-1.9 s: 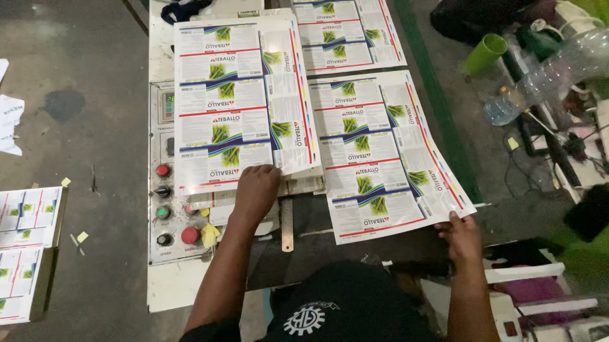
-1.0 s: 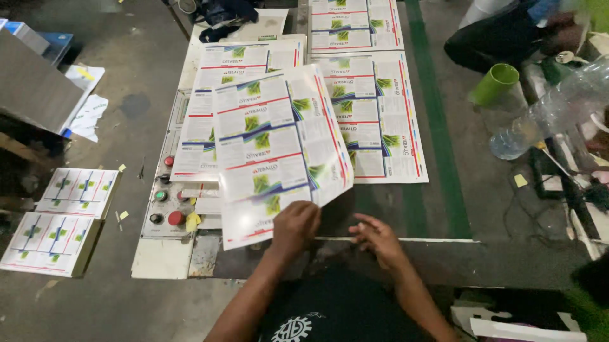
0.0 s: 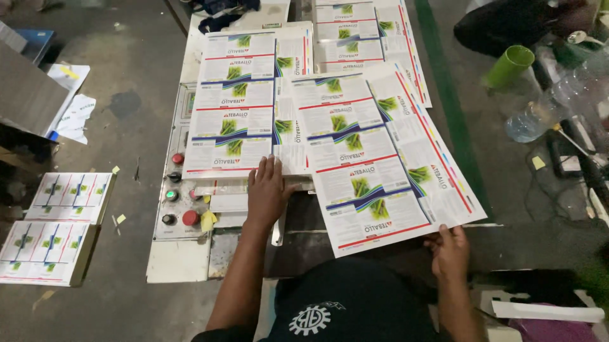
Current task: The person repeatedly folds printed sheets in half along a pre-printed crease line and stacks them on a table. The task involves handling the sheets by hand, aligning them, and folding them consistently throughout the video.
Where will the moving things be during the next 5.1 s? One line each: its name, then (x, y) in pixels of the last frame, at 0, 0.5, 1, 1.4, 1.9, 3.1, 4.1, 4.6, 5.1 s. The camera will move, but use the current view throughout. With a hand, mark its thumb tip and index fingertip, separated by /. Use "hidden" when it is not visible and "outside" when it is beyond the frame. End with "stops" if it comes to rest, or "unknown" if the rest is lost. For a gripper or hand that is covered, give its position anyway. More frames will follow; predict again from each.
printed label sheet: (383, 157) (352, 170) (339, 151) (324, 37) (324, 37) (324, 37) (324, 37) (324, 37) hidden
printed label sheet: (249, 100) (241, 105) (237, 111) (237, 107) (278, 142) (384, 167) (351, 53) stops
printed label sheet: hidden hidden hidden hidden (225, 59) (249, 106) (299, 162) (353, 162) (401, 174)
printed label sheet: hidden hidden hidden hidden hidden hidden (212, 100) (212, 100) (238, 107)
left hand: (292, 183)/(279, 162) (270, 180)/(271, 173) (264, 177)/(266, 175) (261, 147)/(253, 151) (337, 210)/(336, 201) (267, 177)/(267, 176) (350, 236)/(347, 229) (290, 180)/(288, 169) (278, 178)/(275, 168)
right hand: (442, 226)/(443, 216) (447, 250)/(447, 241) (420, 208)/(418, 205) (414, 221)/(414, 210) (353, 222)/(346, 209) (448, 237)/(444, 233) (364, 227)/(358, 225) (419, 232)/(418, 227) (459, 248)/(458, 242)

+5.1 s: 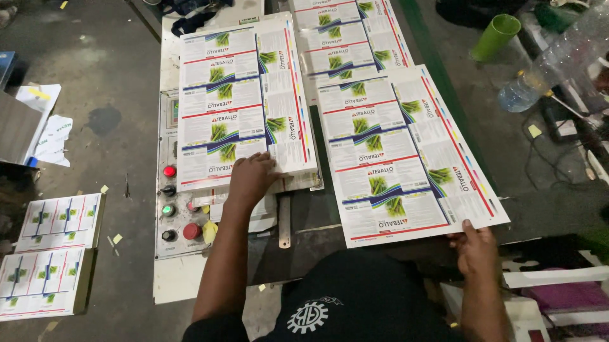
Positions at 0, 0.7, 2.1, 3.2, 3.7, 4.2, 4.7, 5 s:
printed label sheet: (404, 155) (386, 145) (355, 34) (355, 34) (355, 34) (355, 34) hidden hidden
printed label sheet: (245, 103) (244, 106) (342, 152) (391, 145) (370, 37) stops
printed label sheet: hidden hidden (236, 105) (242, 105) (260, 128) (319, 151) (389, 153) (406, 155)
printed label sheet: hidden hidden hidden hidden (236, 98) (236, 98) (236, 98) (254, 103)
left hand: (279, 176)/(274, 165) (264, 152)/(260, 155) (310, 184)/(309, 176) (263, 154)/(261, 156) (303, 190)/(303, 184) (359, 217)/(353, 204) (283, 176)/(273, 157) (279, 173)/(273, 167)
right hand: (466, 221)/(464, 215) (442, 200)/(440, 196) (420, 208)/(417, 205) (444, 203)/(441, 200) (409, 205)/(406, 195) (394, 206)/(389, 203) (452, 216)/(448, 210) (467, 222)/(464, 215)

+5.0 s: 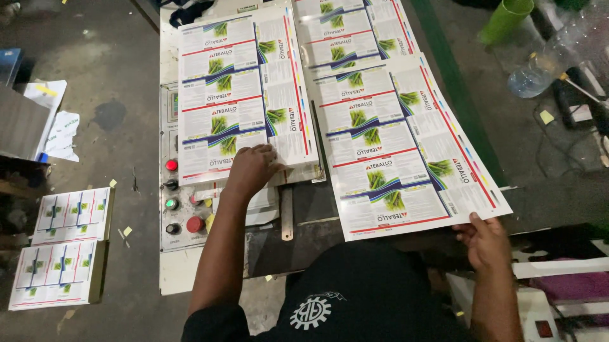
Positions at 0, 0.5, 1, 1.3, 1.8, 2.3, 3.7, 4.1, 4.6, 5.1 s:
printed label sheet: (404, 147) (398, 145) (387, 122) (366, 89) (366, 89) (366, 89) (366, 89) (366, 89) hidden hidden
printed label sheet: (245, 95) (244, 95) (240, 97) (230, 92) (238, 100) (306, 128) (345, 28) stops
printed label sheet: hidden hidden hidden hidden hidden (219, 99) (237, 117) (296, 145) (351, 145) (406, 146)
left hand: (279, 165)/(273, 160) (260, 144)/(259, 146) (258, 140)/(253, 144) (237, 125)/(229, 131) (278, 140)/(276, 141) (360, 209)/(357, 195) (279, 172)/(277, 168) (362, 208)/(358, 203) (300, 175)/(298, 162) (280, 168)/(272, 159)
right hand: (473, 214)/(470, 207) (463, 215)/(460, 210) (447, 173)/(443, 168) (442, 195)/(444, 184) (388, 193)/(381, 183) (386, 192)/(380, 186) (437, 183)/(439, 175) (380, 208)/(372, 204) (443, 198)/(440, 191) (488, 212)/(486, 206)

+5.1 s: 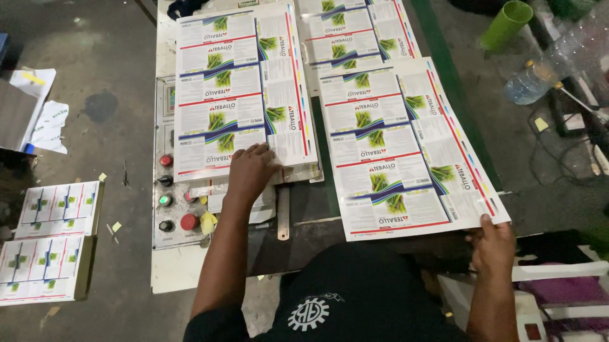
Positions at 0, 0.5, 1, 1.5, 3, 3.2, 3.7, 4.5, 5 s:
printed label sheet: (407, 147) (394, 146) (384, 113) (375, 19) (375, 19) (375, 19) (375, 19) hidden hidden
printed label sheet: (244, 93) (242, 93) (236, 86) (286, 153) (409, 144) (400, 135) (365, 32) stops
printed label sheet: hidden hidden hidden (232, 55) (248, 88) (248, 87) (235, 97) (345, 132) (411, 143)
left hand: (279, 166)/(271, 157) (262, 146)/(259, 150) (255, 144)/(252, 144) (367, 209)/(360, 204) (258, 137)/(257, 143) (259, 139)/(253, 143) (252, 135)/(248, 136) (331, 186)/(329, 167) (276, 171)/(268, 158)
right hand: (484, 214)/(482, 208) (467, 210)/(464, 205) (454, 179)/(452, 173) (379, 202)/(370, 199) (463, 215)/(461, 210) (445, 202)/(442, 197) (432, 190)/(433, 181) (413, 194)/(410, 189) (468, 212)/(466, 205)

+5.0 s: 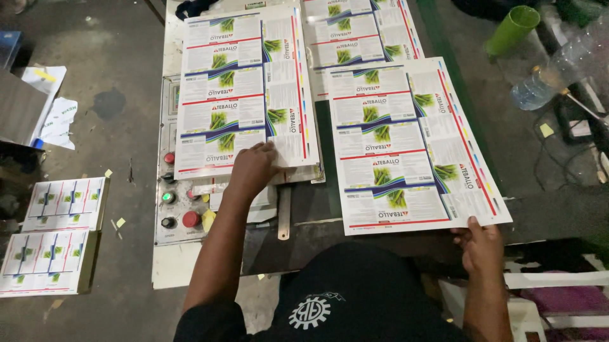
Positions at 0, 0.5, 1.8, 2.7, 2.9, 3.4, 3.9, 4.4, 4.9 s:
printed label sheet: (413, 145) (401, 148) (377, 22) (377, 22) (377, 22) (377, 22) (377, 22) hidden hidden
printed label sheet: (245, 93) (244, 92) (315, 141) (411, 150) (408, 148) (394, 126) (378, 35) stops
printed label sheet: hidden hidden (226, 73) (248, 99) (246, 103) (241, 111) (287, 124) (356, 139) (411, 148)
left hand: (279, 170)/(271, 157) (262, 143)/(262, 144) (355, 204)/(351, 187) (253, 149)/(250, 149) (241, 142)/(237, 144) (254, 143)/(250, 144) (336, 182)/(333, 177) (314, 172)/(313, 162) (282, 166)/(275, 156)
right hand: (471, 217)/(469, 210) (461, 218)/(458, 213) (394, 199)/(392, 191) (475, 219)/(475, 209) (469, 219)/(470, 210) (450, 182)/(446, 178) (386, 204)/(380, 193) (421, 197)/(420, 191) (467, 215)/(466, 209)

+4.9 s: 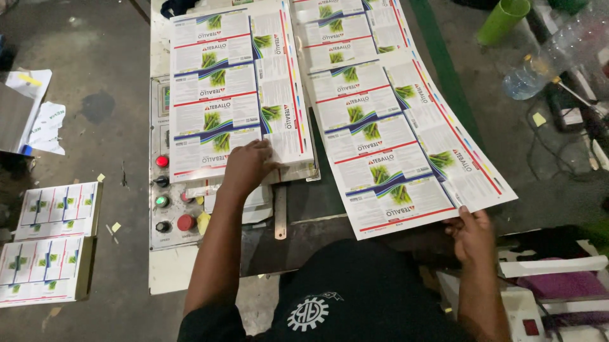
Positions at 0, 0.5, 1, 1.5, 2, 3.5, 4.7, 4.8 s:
printed label sheet: (404, 143) (404, 147) (384, 124) (381, 90) (381, 90) (381, 90) hidden hidden
printed label sheet: (240, 90) (232, 92) (239, 116) (270, 138) (337, 148) (383, 129) (351, 26) (351, 26)
printed label sheet: hidden hidden (224, 37) (224, 37) (224, 37) (236, 105) (355, 139) (376, 138)
left hand: (276, 165)/(268, 156) (257, 137)/(253, 139) (277, 161)/(275, 160) (333, 193)/(334, 186) (324, 184)/(323, 174) (246, 127)/(240, 132) (283, 165)/(280, 153) (278, 170)/(266, 147)
right hand: (463, 208)/(461, 201) (460, 213)/(458, 207) (428, 186)/(424, 181) (384, 199)/(378, 188) (416, 195)/(413, 187) (441, 187)/(439, 180) (434, 197)/(434, 187) (449, 199)/(448, 190)

